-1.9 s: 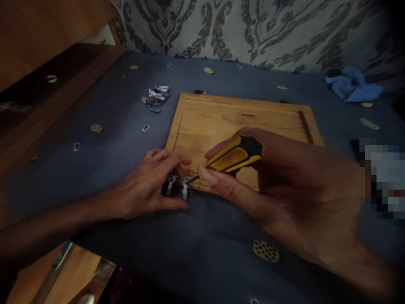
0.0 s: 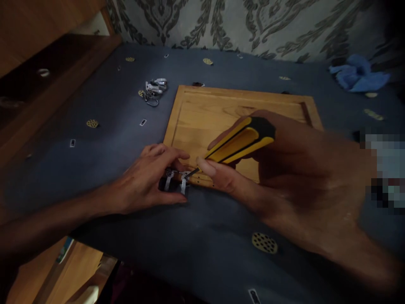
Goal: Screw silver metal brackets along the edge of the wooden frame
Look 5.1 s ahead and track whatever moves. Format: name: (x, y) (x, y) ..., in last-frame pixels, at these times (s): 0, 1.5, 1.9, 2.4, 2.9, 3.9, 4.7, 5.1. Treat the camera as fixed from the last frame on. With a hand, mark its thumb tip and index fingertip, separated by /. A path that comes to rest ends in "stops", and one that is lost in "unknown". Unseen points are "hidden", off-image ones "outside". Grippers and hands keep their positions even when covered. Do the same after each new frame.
yellow and black screwdriver: (233, 146) hidden (230, 149) (226, 153) (221, 170) (223, 162) (216, 165) (221, 157)
right hand: (194, 157)/(227, 169) (235, 123)/(232, 158) (192, 154)/(212, 174) (193, 155)/(206, 170) (186, 180)/(192, 174) (187, 173)/(206, 177) (186, 175)/(206, 184) (192, 165)/(209, 179)

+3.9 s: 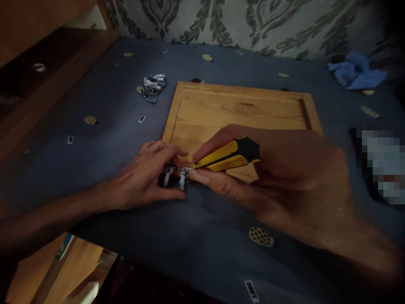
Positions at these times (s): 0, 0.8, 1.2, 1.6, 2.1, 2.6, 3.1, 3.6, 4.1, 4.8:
yellow and black screwdriver: (221, 157) (215, 160) (220, 152) (269, 106) (249, 152) (293, 158) (272, 149) (280, 162) (280, 167) (280, 170)
left hand: (183, 187)/(187, 159) (184, 189)/(188, 161) (183, 190)/(188, 163) (184, 192)/(188, 160) (184, 192)/(188, 161) (179, 185)/(180, 153) (165, 151)/(168, 144) (177, 193)/(180, 158) (180, 194)/(182, 162) (182, 191)/(187, 157)
right hand: (186, 168)/(204, 172) (185, 170)/(204, 179) (191, 160)/(208, 173) (221, 120)/(229, 120) (229, 151)/(232, 149) (293, 150)/(284, 147) (279, 138)/(267, 142) (282, 154)/(270, 159) (272, 163)/(268, 159) (268, 165)/(267, 160)

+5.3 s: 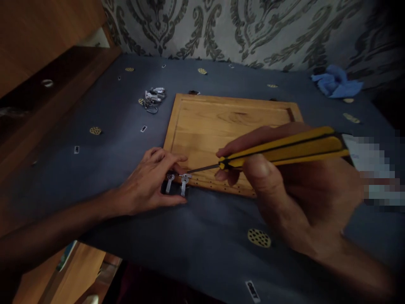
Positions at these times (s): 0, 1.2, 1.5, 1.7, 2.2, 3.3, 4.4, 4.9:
yellow and black screwdriver: (269, 153) (207, 153) (212, 147) (212, 151) (210, 155) (218, 149) (210, 158) (208, 154)
right hand: (235, 156)/(225, 162) (174, 164)/(184, 165) (189, 164)/(190, 153) (188, 167)/(199, 169) (185, 169)/(196, 171) (187, 164)/(207, 163) (181, 168)/(204, 165) (184, 172)/(202, 178)

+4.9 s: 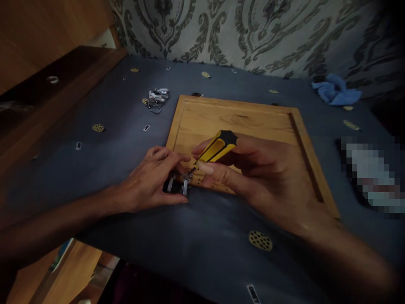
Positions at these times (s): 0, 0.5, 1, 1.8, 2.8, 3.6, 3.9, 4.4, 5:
yellow and black screwdriver: (213, 151) (286, 127) (228, 144) (210, 179) (233, 149) (209, 151) (207, 154) (213, 155) (225, 148)
right hand: (189, 167)/(206, 176) (224, 128)/(246, 137) (200, 150)/(214, 151) (191, 182)/(186, 181) (192, 156)/(220, 163) (189, 166)/(194, 162) (188, 170)/(195, 166) (193, 166)/(209, 165) (198, 162)/(219, 161)

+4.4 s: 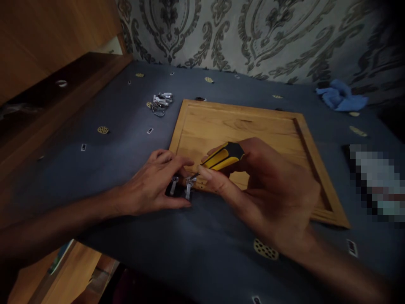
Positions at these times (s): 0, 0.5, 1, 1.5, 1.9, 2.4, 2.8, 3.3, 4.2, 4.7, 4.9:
yellow and black screwdriver: (218, 160) (230, 153) (220, 158) (243, 155) (233, 155) (224, 159) (217, 165) (268, 155) (223, 162) (223, 164) (222, 168)
right hand: (197, 170)/(213, 170) (202, 166)/(224, 166) (198, 169)/(216, 167) (210, 161)/(236, 168) (199, 170)/(236, 173) (199, 167)/(226, 175) (193, 172)/(207, 178) (205, 156)/(238, 178) (189, 167)/(212, 176) (193, 180)/(216, 194) (188, 174)/(211, 184)

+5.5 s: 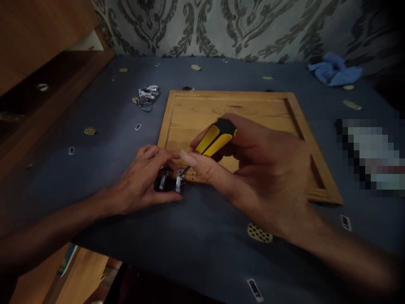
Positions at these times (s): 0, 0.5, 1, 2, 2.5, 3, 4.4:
yellow and black screwdriver: (209, 144) (204, 149) (203, 149) (213, 137) (209, 142) (211, 139) (208, 143)
right hand: (173, 153)/(201, 164) (173, 156)/(197, 168) (170, 163)/(185, 162) (173, 157)/(199, 156) (175, 149)/(200, 158) (176, 146)/(203, 155) (173, 153)/(197, 160)

